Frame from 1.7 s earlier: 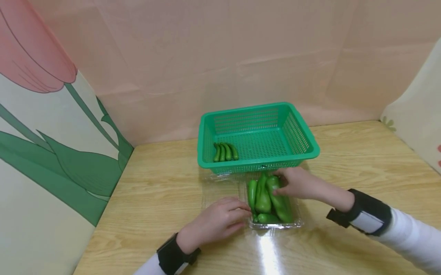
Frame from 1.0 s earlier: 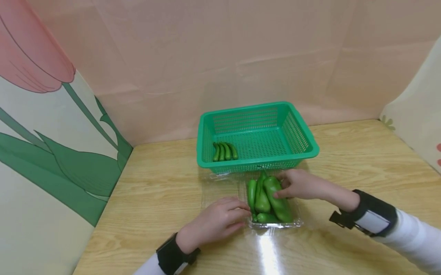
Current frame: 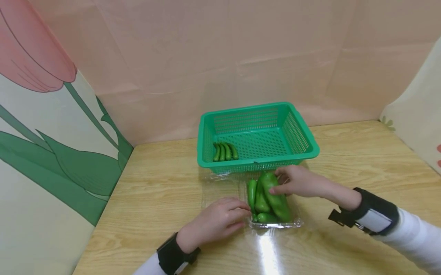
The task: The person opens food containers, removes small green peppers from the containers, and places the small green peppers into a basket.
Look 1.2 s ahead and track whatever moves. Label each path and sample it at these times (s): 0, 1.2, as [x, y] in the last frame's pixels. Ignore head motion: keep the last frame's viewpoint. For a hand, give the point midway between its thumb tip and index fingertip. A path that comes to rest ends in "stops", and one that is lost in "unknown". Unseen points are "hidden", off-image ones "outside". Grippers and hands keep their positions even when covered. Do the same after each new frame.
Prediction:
large green pepper with long stem: [275, 196] [259, 152]
right hand: [283, 184] [269, 140]

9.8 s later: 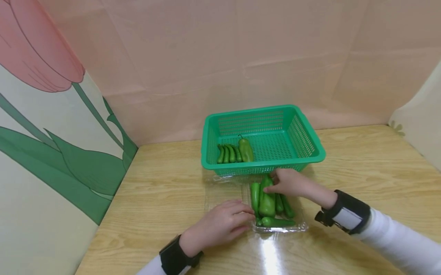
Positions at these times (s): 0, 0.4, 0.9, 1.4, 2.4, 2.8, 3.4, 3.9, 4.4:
large tapered green pepper: [267, 197] [267, 197] [267, 196] [267, 194] [269, 193] [270, 193] [266, 187] [265, 167] [261, 144]
right hand: [279, 187] [278, 185] [276, 190] [277, 188] [280, 185] [280, 186] [276, 179] [275, 163] [272, 137]

